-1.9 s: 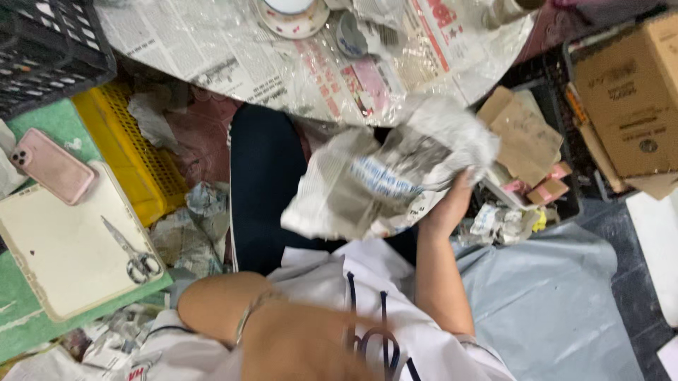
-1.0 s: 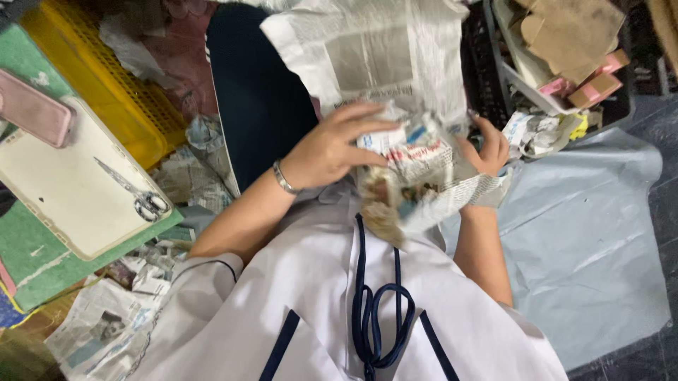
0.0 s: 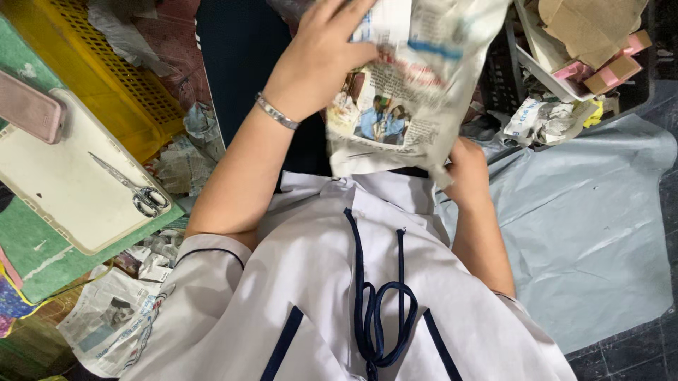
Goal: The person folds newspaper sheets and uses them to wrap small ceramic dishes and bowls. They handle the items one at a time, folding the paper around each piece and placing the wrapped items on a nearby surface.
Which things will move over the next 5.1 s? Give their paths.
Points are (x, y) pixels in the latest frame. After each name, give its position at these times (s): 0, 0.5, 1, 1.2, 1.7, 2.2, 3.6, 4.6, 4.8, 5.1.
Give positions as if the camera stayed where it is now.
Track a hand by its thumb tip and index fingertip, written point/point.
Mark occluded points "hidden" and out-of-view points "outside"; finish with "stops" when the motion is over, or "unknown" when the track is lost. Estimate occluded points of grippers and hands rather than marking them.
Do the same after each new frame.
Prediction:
newspaper sheet with red masthead: (408, 79) (408, 79) (413, 60) (405, 59) (390, 69) (392, 83) (392, 79) (394, 97) (393, 95) (390, 93)
left hand: (356, 61)/(366, 59) (383, 69)/(388, 51) (412, 100)/(403, 33) (421, 99)/(409, 46) (383, 109)/(385, 30) (348, 127)/(374, 115) (349, 109)/(372, 99) (352, 138)/(367, 124) (340, 124)/(360, 115) (338, 119)/(363, 122)
right hand: (430, 157)/(433, 142) (425, 163)/(428, 133) (449, 183)/(445, 178) (347, 173)/(334, 142) (431, 96)/(430, 61) (450, 111)/(432, 99) (451, 112)/(447, 97) (470, 109)/(466, 91) (442, 121)/(439, 112) (448, 130)/(433, 116)

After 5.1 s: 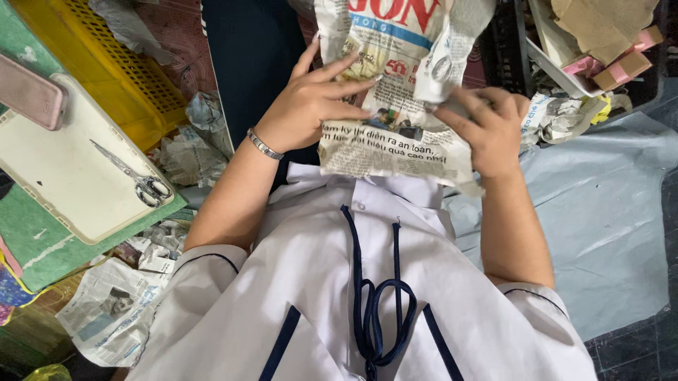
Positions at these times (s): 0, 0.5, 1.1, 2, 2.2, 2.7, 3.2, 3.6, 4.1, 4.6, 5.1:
newspaper sheet with red masthead: (394, 87) (390, 86) (399, 76) (395, 93) (394, 95) (403, 103) (403, 103) (404, 118) (394, 109) (394, 108) (402, 98)
left hand: (341, 114)/(366, 117) (344, 119)/(354, 103) (355, 133)/(367, 118) (377, 154)/(378, 99) (358, 118)/(377, 88) (372, 124)/(393, 96) (378, 140)/(388, 96) (376, 128)/(395, 100) (358, 126)/(384, 114) (344, 134)/(389, 125) (353, 136)/(363, 121)
right hand: (453, 126)/(438, 112) (447, 112)/(451, 96) (443, 111)/(441, 93) (456, 123)/(462, 114) (454, 115)/(462, 97) (478, 110)/(486, 105) (477, 120)/(491, 131) (477, 171)/(484, 173) (449, 138)/(421, 133) (462, 115)/(444, 102) (453, 132)/(475, 99)

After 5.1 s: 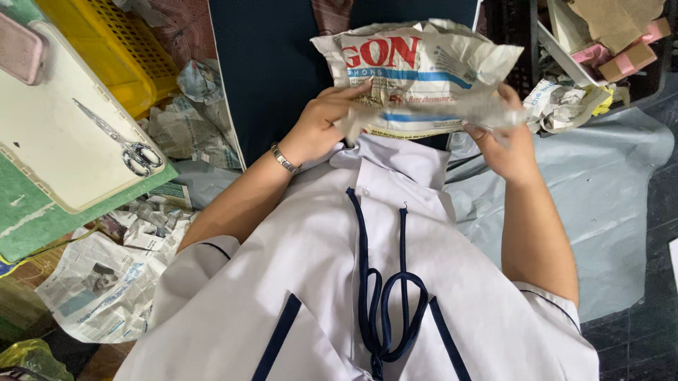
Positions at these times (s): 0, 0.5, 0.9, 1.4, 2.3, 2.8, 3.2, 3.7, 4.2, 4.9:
newspaper sheet with red masthead: (418, 85) (413, 85) (415, 78) (422, 77) (456, 82) (453, 86) (447, 78) (441, 90) (445, 87) outside
left hand: (364, 121)/(375, 106) (358, 97)/(354, 87) (400, 131)/(410, 153) (427, 124)/(446, 76) (417, 123)/(403, 46) (394, 86)/(380, 36) (399, 133)/(399, 102) (370, 122)/(406, 89) (415, 76)/(396, 35) (346, 24)/outside
right hand: (467, 124)/(493, 91) (462, 102)/(470, 86) (459, 97)/(470, 86) (474, 84)/(483, 89) (461, 93)/(490, 53) (457, 106)/(481, 86) (455, 131)/(454, 109) (455, 145)/(444, 125) (463, 112)/(479, 110) (536, 48)/(552, 21)

